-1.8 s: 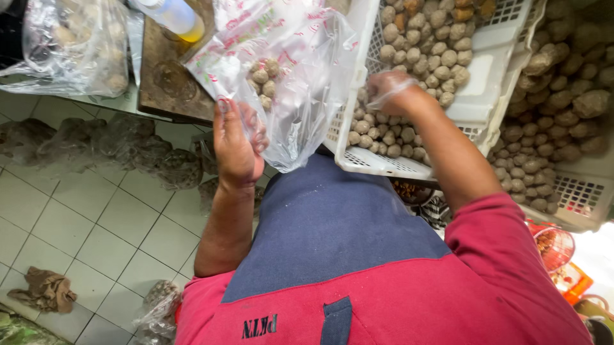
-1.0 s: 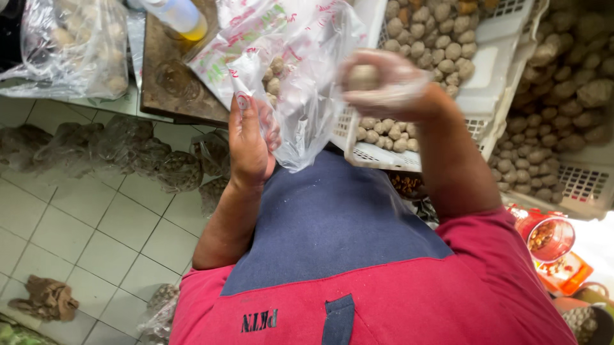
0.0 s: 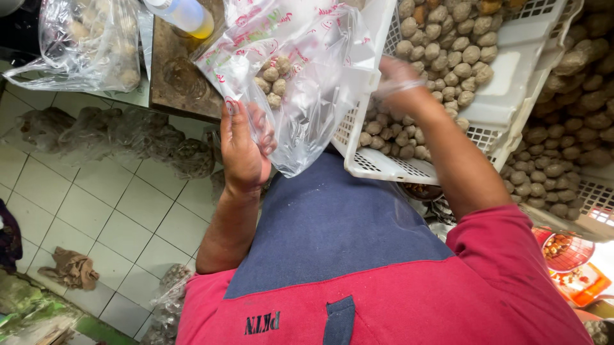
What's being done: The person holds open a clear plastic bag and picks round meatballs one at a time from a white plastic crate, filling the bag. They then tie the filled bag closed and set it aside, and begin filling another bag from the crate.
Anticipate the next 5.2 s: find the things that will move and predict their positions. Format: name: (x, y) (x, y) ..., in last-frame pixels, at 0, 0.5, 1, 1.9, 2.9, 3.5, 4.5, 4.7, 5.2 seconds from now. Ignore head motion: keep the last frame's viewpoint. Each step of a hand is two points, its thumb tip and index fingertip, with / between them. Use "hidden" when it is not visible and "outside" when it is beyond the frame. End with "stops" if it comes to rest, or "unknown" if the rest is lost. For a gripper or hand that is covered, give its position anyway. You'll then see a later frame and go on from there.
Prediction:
left hand: (233, 104)/(249, 113) (233, 102)/(249, 105) (230, 102)/(247, 110) (232, 100)/(254, 109) (229, 103)/(249, 110) (213, 109)/(226, 86) (216, 101)/(245, 109) (216, 102)/(246, 114) (232, 103)/(257, 105)
right hand: (366, 89)/(364, 74) (371, 50)/(371, 41) (393, 105)/(389, 100) (430, 45)/(433, 34) (338, 64)/(332, 43) (427, 59)/(420, 51) (426, 24)/outside (416, 47)/(417, 33) (336, 97)/(320, 76)

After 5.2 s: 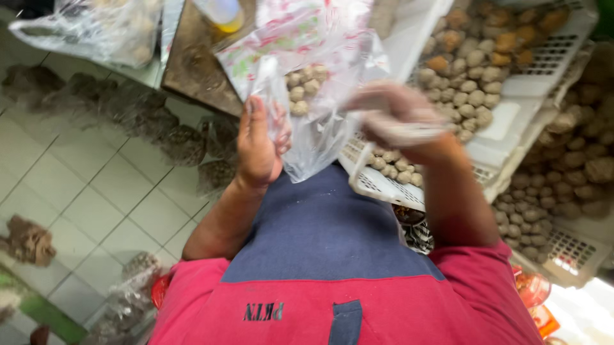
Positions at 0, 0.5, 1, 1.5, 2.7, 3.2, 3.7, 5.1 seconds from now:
left hand: (251, 102)/(274, 108) (243, 101)/(270, 112) (249, 105)/(275, 112) (240, 102)/(257, 74) (261, 108)/(282, 97) (248, 110)/(266, 88) (248, 110)/(271, 109) (241, 96)/(273, 103)
right hand: (358, 116)/(346, 94) (415, 86)/(420, 65) (422, 92)/(428, 80) (419, 89)/(421, 87) (378, 127)/(368, 117) (428, 101)/(433, 86) (417, 115)/(415, 106) (359, 115)/(353, 110)

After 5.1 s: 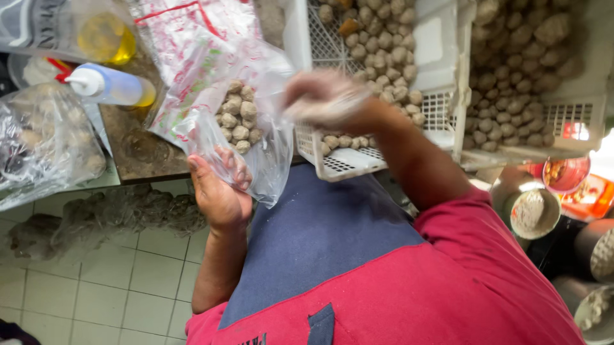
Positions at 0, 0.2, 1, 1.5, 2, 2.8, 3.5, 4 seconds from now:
handful of meatballs: hidden hidden hidden hidden hidden hidden (341, 91) (362, 82)
left hand: (184, 156)/(218, 144) (182, 166)/(193, 138) (185, 162)/(221, 160) (185, 165)/(219, 162) (179, 177)/(212, 166) (205, 157)/(227, 148) (181, 165)/(214, 155) (201, 165)/(227, 156)
right hand: (293, 113)/(286, 112) (249, 130)/(240, 110) (352, 64)/(350, 49) (313, 85)/(303, 68) (353, 84)/(346, 82) (307, 107)/(297, 98) (338, 96)/(331, 87) (355, 58)/(344, 59)

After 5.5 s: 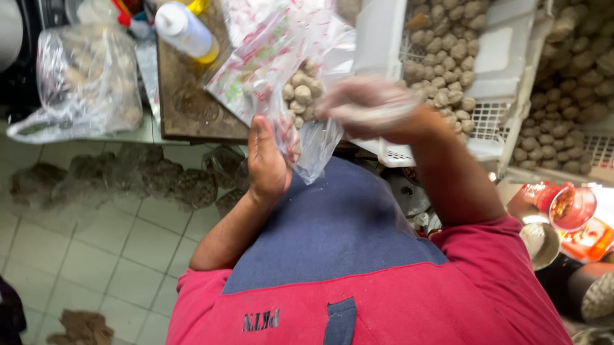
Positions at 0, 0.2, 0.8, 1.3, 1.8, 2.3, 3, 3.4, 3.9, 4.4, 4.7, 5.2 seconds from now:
left hand: (259, 120)/(272, 99) (244, 125)/(262, 105) (245, 125)/(276, 123) (252, 126)/(280, 122) (242, 130)/(271, 125) (246, 124)/(276, 124) (250, 120)/(277, 127) (249, 122)/(274, 120) (246, 108)/(264, 81) (259, 139)/(263, 128) (261, 131)/(262, 120) (258, 116)/(271, 95)
right hand: (337, 114)/(323, 110) (314, 106)/(309, 86) (408, 81)/(405, 73) (357, 126)/(349, 116) (413, 77)/(405, 60) (386, 105)/(357, 106) (415, 57)/(416, 51) (406, 53)/(414, 36) (323, 75)/(315, 55) (358, 79)/(364, 69) (427, 59)/(427, 47) (449, 34)/(455, 34)

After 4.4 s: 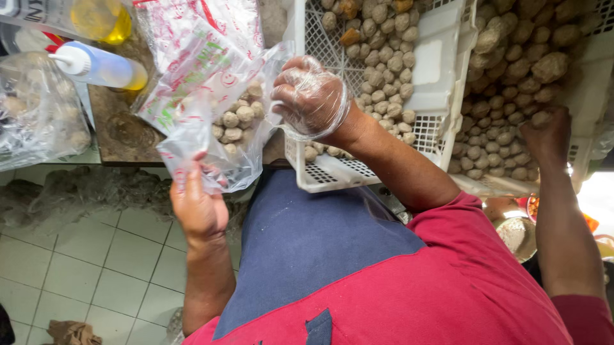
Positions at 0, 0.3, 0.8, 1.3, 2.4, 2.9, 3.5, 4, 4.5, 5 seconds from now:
left hand: (192, 164)/(197, 152) (185, 160)/(186, 148) (180, 145)/(197, 121) (174, 157)/(195, 133) (163, 150)/(189, 120) (157, 152)/(181, 120) (166, 147)/(190, 117) (160, 151)/(181, 121) (155, 152)/(175, 119) (157, 158)/(174, 126)
right hand: (277, 105)/(279, 96) (368, 71)/(368, 59) (361, 58)/(366, 57) (367, 77)/(365, 68) (353, 118)/(348, 110) (273, 120)/(256, 97) (317, 105)/(314, 93) (344, 120)/(327, 114) (219, 125)/(218, 115) (393, 63)/(388, 55)

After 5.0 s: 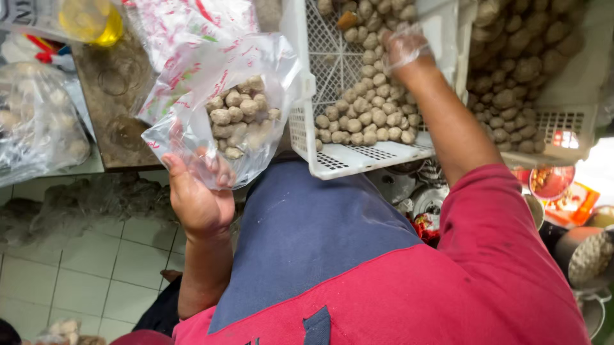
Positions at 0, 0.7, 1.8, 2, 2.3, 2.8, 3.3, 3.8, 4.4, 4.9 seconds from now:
left hand: (163, 158)/(177, 124) (168, 152)/(200, 137) (158, 157)/(169, 120) (160, 158)/(204, 153) (173, 159)/(184, 128) (171, 157)/(184, 127) (167, 159)/(179, 124) (166, 158)/(178, 123) (176, 156)/(189, 121) (170, 161)/(182, 124)
right hand: (391, 45)/(385, 37) (299, 92)/(285, 72) (264, 142)/(249, 101) (386, 65)/(376, 60) (352, 86)/(348, 82) (291, 107)/(274, 86) (366, 88)/(365, 88) (310, 47)/(308, 43) (323, 68)/(324, 62) (348, 104)/(342, 100)

